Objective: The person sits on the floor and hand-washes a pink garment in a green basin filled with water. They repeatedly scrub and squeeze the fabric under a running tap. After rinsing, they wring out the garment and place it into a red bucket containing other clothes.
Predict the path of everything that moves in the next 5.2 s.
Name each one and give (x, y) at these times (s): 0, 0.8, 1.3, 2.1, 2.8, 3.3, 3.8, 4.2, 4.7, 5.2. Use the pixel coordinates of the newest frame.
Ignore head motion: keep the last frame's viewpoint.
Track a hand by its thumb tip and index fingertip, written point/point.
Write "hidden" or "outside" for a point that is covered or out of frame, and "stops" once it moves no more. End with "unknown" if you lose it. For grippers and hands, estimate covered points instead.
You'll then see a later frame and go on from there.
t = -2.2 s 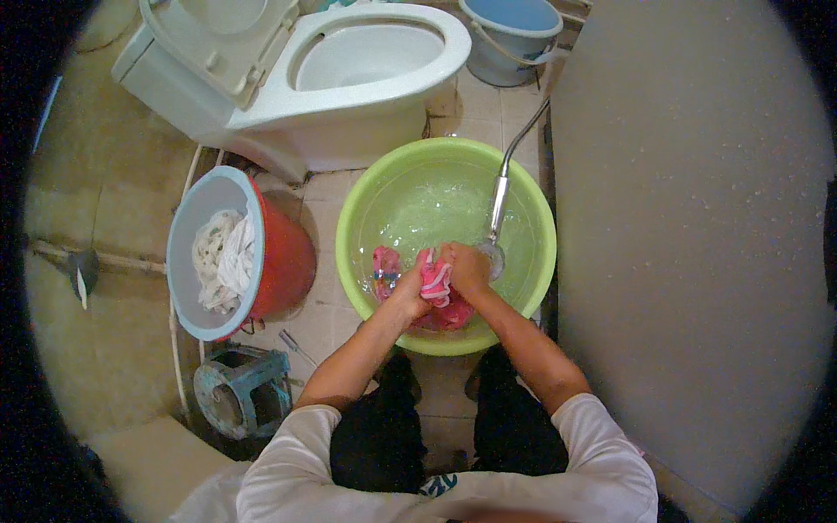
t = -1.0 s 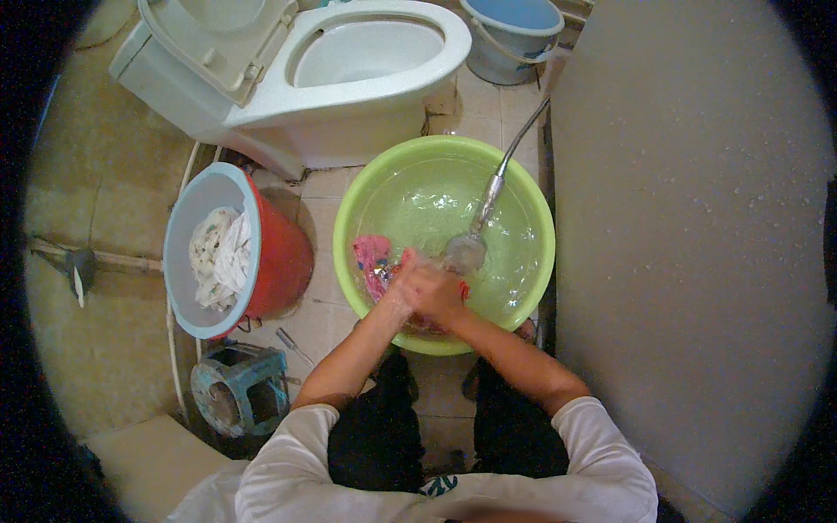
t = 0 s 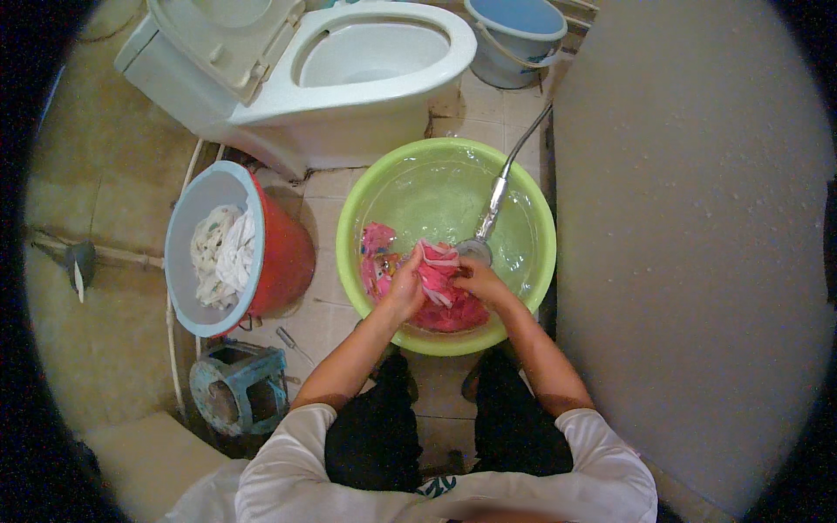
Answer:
pink garment: (434, 285) (432, 285) (441, 253) (413, 269) (414, 268) (419, 271) (410, 276) (418, 271) (408, 267) (414, 264)
left hand: (413, 245)/(438, 247) (429, 260)/(433, 232) (459, 280)/(463, 272) (413, 252)/(435, 258) (431, 250)/(448, 259) (442, 253)/(455, 260) (466, 306)/(471, 306) (429, 265)/(463, 271) (427, 259)/(444, 261) (435, 256)/(447, 258)
right hand: (449, 281)/(447, 262) (451, 253)/(447, 239) (522, 209)/(509, 202) (438, 274)/(440, 262) (432, 259)/(437, 264) (451, 256)/(458, 271) (449, 282)/(447, 267) (453, 269)/(450, 262) (431, 263)/(440, 262) (452, 248)/(459, 260)

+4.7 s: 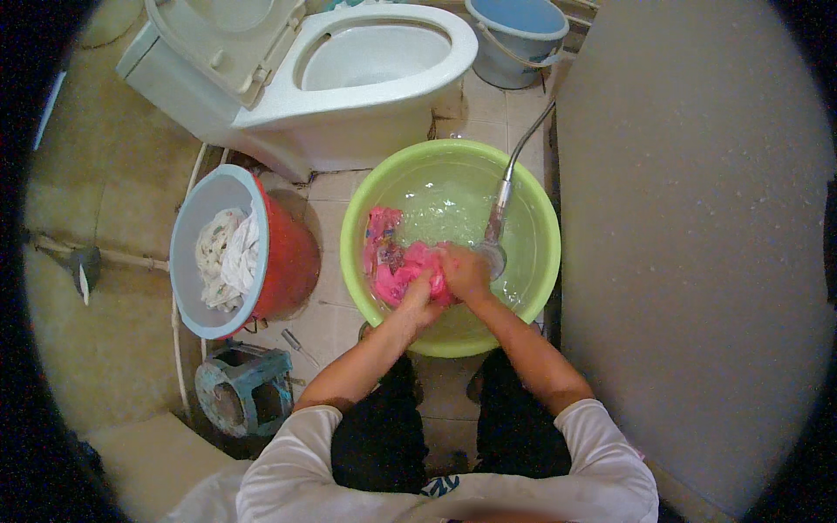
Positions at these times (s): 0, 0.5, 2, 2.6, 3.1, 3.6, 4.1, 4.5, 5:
pink garment: (413, 268) (419, 265) (420, 263) (418, 267) (427, 266) (440, 269) (442, 274) (434, 282) (438, 282)
left hand: (432, 260)/(450, 262) (440, 258)/(453, 260) (420, 245)/(442, 243) (441, 266)/(453, 265) (466, 295)/(464, 278) (451, 286)/(459, 283) (426, 246)/(458, 252) (433, 249)/(450, 252) (431, 251)/(445, 256)
right hand: (437, 265)/(445, 264) (458, 249)/(465, 262) (411, 293)/(411, 278) (446, 254)/(456, 259) (445, 271)/(445, 256) (457, 260)/(465, 233) (439, 284)/(438, 270) (421, 271)/(426, 267) (448, 255)/(454, 261)

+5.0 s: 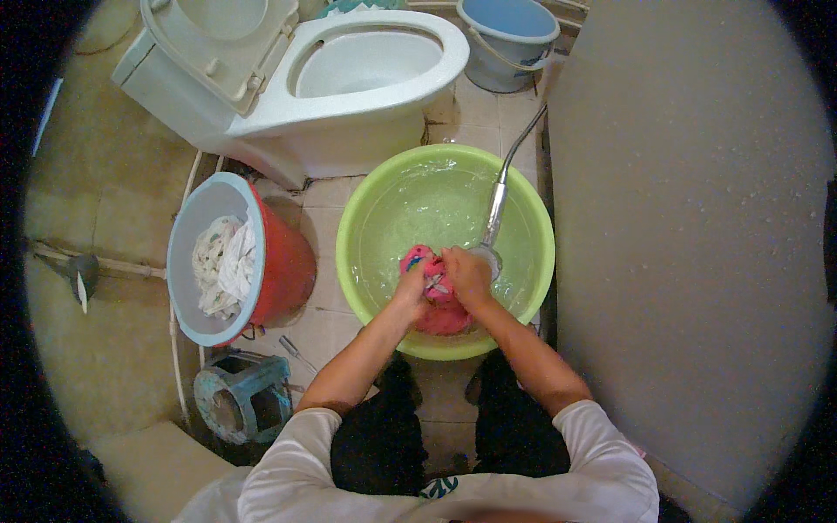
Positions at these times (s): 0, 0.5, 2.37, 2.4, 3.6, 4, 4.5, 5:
pink garment: (435, 286) (436, 281) (428, 275) (428, 275) (439, 266) (433, 268) (427, 297) (438, 298)
left hand: (428, 255)/(442, 260) (418, 259)/(436, 262) (375, 229)/(399, 234) (378, 231)/(400, 237) (452, 298)/(441, 257) (428, 264)/(430, 242) (423, 271)/(443, 236) (429, 276)/(433, 277)
right hand: (445, 259)/(451, 264) (448, 300)/(457, 267) (463, 276)/(469, 246) (464, 274)/(473, 244) (439, 263)/(442, 224) (437, 272)/(431, 192) (415, 295)/(427, 155) (435, 283)/(433, 227)

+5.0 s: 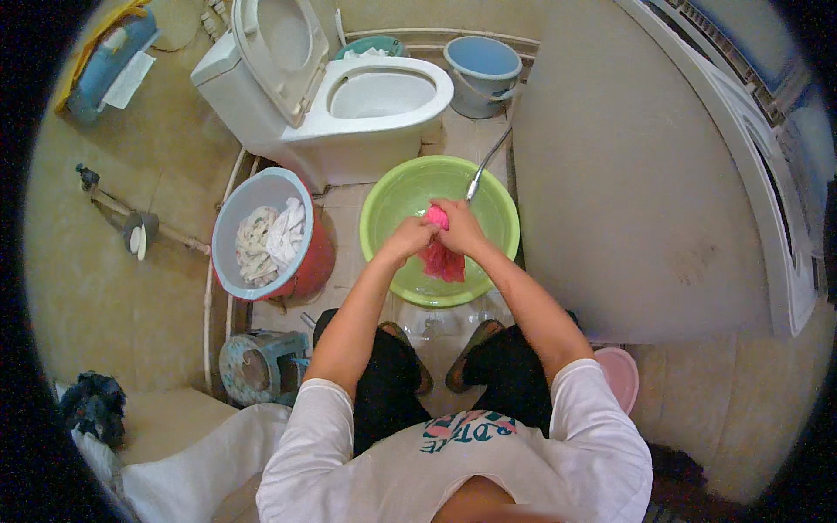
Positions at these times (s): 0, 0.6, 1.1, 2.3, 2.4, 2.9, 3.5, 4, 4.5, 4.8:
pink garment: (441, 245) (437, 259) (451, 242) (454, 233) (457, 227) (464, 218) (466, 228) (470, 240) (466, 248) (469, 225)
left hand: (435, 228)/(437, 232) (437, 251)/(433, 245) (441, 236)/(460, 269) (436, 223)/(451, 222) (436, 224)/(451, 222) (438, 217)/(449, 210) (444, 226)/(460, 216) (487, 245)/(461, 226) (479, 250)/(467, 235) (458, 212)/(476, 213)
right hand: (439, 235)/(437, 199) (437, 277)/(443, 248) (442, 234)/(455, 228) (471, 210)/(468, 207) (480, 202)/(475, 201) (490, 194)/(485, 189) (485, 200)/(456, 202) (462, 218)/(465, 204) (453, 225)/(462, 207) (492, 191)/(483, 197)

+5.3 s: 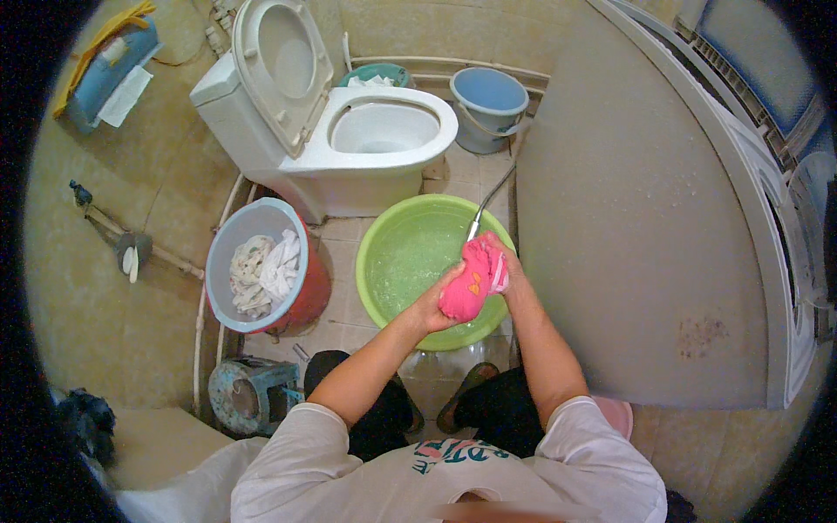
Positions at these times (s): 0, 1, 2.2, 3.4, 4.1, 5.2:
pink garment: (472, 278) (463, 284) (460, 274) (465, 315) (468, 279) (382, 274)
left hand: (461, 265)/(478, 270) (476, 305)/(438, 260) (465, 278)/(456, 252) (470, 341)/(479, 332) (457, 297)/(459, 265) (345, 262)/(356, 259)
right hand: (489, 235)/(478, 238) (452, 269)/(457, 258) (472, 254)/(468, 255) (454, 294)/(456, 296) (475, 253)/(473, 252) (411, 261)/(414, 253)

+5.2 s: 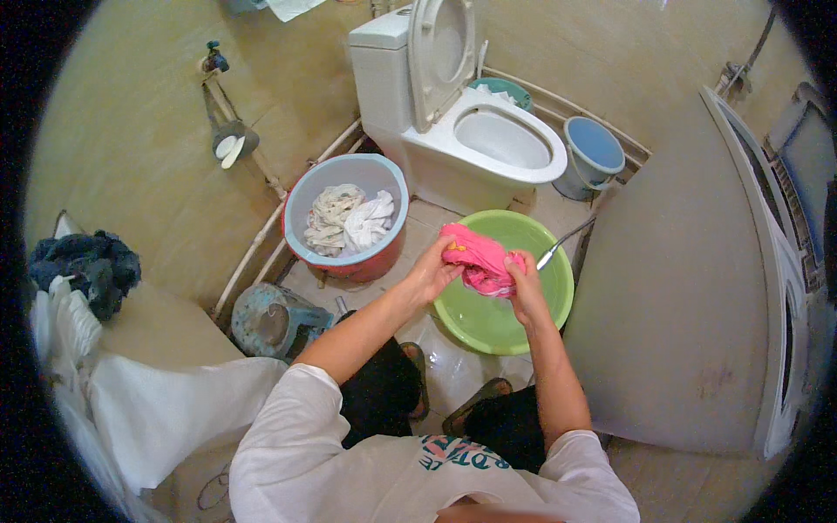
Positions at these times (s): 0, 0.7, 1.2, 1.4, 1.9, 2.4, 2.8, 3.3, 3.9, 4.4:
pink garment: (481, 260) (367, 236) (344, 220) (339, 225) stops
left hand: (451, 238)/(456, 240) (370, 248)/(377, 239) (343, 237)/(346, 219) (337, 236)/(336, 222) (346, 243)/(343, 230) (406, 250)/(408, 237) (466, 259)/(468, 246) (502, 269)/(504, 254) (514, 242)/(510, 226) (520, 234)/(514, 219)
right hand: (508, 259)/(509, 254) (385, 261)/(382, 250) (355, 253)/(358, 233) (352, 256)/(356, 237) (372, 255)/(376, 234) (422, 260)/(428, 240) (480, 274)/(488, 256) (513, 282)/(520, 265) (516, 248)/(523, 237) (526, 232)/(531, 220)

